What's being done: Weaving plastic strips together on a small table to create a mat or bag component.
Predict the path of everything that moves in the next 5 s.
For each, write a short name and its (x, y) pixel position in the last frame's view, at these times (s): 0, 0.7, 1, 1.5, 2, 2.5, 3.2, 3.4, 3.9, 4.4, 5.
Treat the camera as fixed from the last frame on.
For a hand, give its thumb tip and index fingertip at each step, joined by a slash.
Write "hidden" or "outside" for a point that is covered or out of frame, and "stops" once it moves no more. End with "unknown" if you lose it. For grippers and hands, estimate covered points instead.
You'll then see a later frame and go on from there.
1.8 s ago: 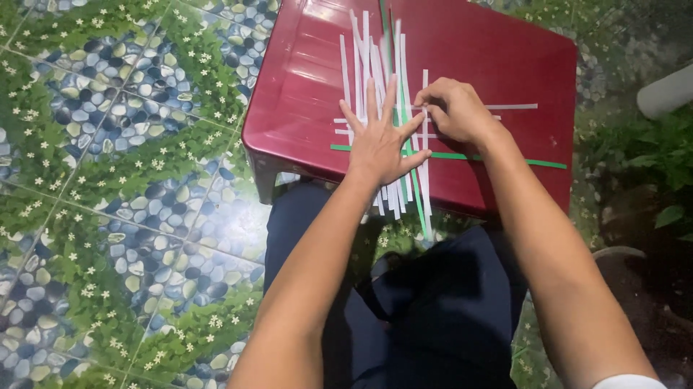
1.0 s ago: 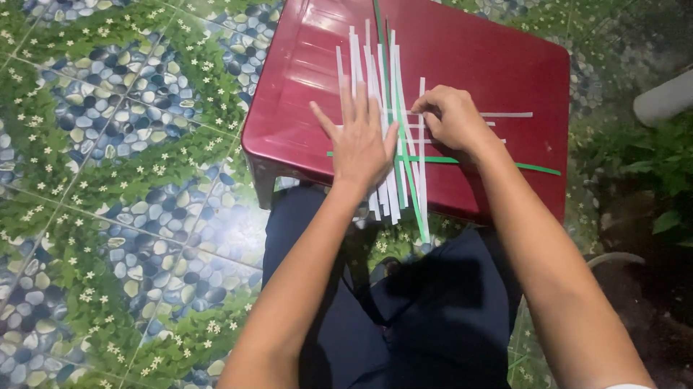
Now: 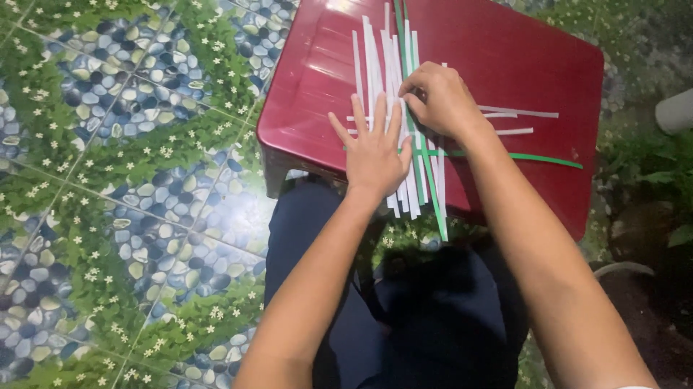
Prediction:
left hand: (410, 137)/(397, 99) (406, 136)/(398, 102) (407, 137)/(398, 104) (406, 137)/(405, 105) stops
right hand: (406, 94)/(402, 96) (399, 96)/(398, 98) (404, 92)/(401, 91) (419, 97)/(411, 94) (407, 95)/(404, 92) (404, 94)/(405, 85) (399, 96)/(390, 16) (399, 98)/(389, 10) (398, 93)/(392, 1) (395, 95)/(384, 23) (387, 61)/(381, 53)

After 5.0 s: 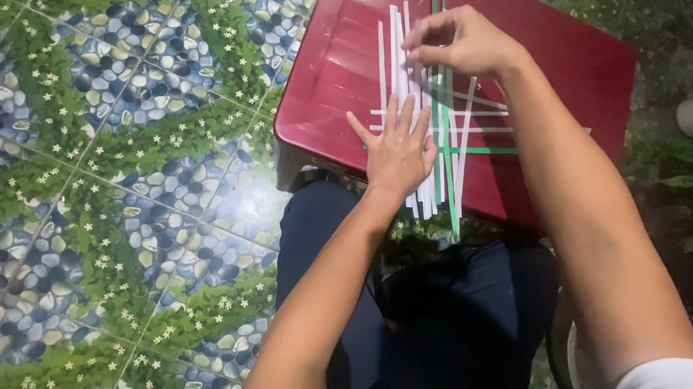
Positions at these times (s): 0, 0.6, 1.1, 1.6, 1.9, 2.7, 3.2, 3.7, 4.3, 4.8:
white plastic strip: (506, 107) (507, 106) (504, 98) (505, 94) (503, 90) (500, 98) stops
right hand: (414, 56)/(408, 47) (431, 79)/(424, 71) (425, 82)/(427, 58) (426, 88)/(429, 63) (428, 86)/(431, 69) (500, 101)/(495, 94) (498, 98)/(495, 94) (423, 80)/(424, 82) (413, 82)/(409, 21) (420, 77)/(407, 17)

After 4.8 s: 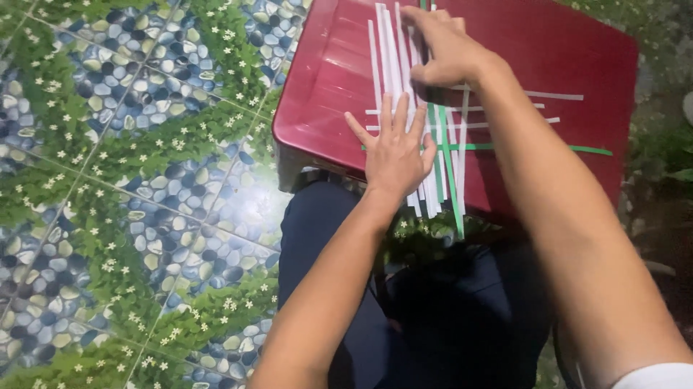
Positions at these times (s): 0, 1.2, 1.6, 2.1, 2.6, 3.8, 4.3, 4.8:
white plastic strip: (498, 91) (495, 89) (490, 75) (493, 75) (489, 61) (490, 79) stops
right hand: (415, 72)/(401, 11) (410, 89)/(425, 70) (406, 92)/(417, 68) (421, 90)/(419, 61) (420, 91)/(416, 61) (418, 76)/(413, 44) (416, 66)/(414, 61) (403, 75)/(403, 71)

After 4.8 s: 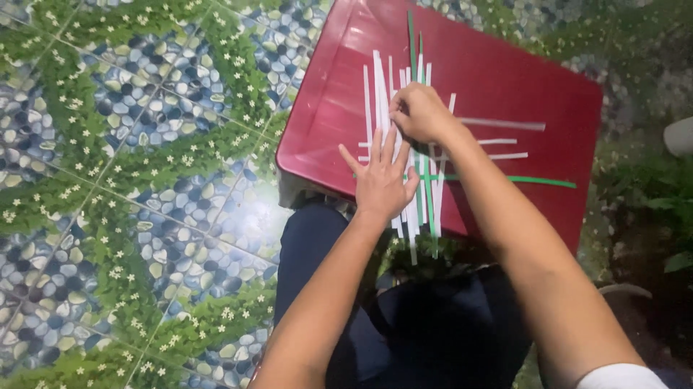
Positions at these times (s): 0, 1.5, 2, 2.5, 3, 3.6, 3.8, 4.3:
white plastic strip: (469, 121) (473, 119) (478, 107) (470, 117) (470, 118) (466, 118) stops
left hand: (408, 171)/(408, 142) (417, 163)/(398, 124) (417, 162)/(401, 124) stops
right hand: (392, 116)/(392, 113) (396, 102)/(396, 96) (403, 104)/(401, 99) (519, 138)/(517, 119) (508, 128)/(504, 117) (493, 124)/(492, 119) (486, 123)/(483, 119) (470, 120)/(466, 117)

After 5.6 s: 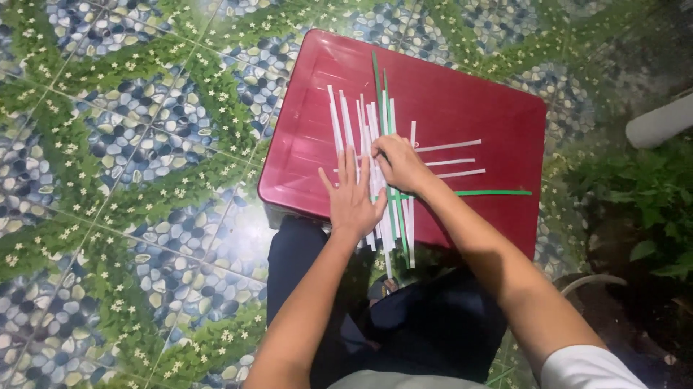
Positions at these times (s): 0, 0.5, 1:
right hand: (379, 158)/(375, 154) (412, 183)/(411, 159) (409, 200)/(410, 176)

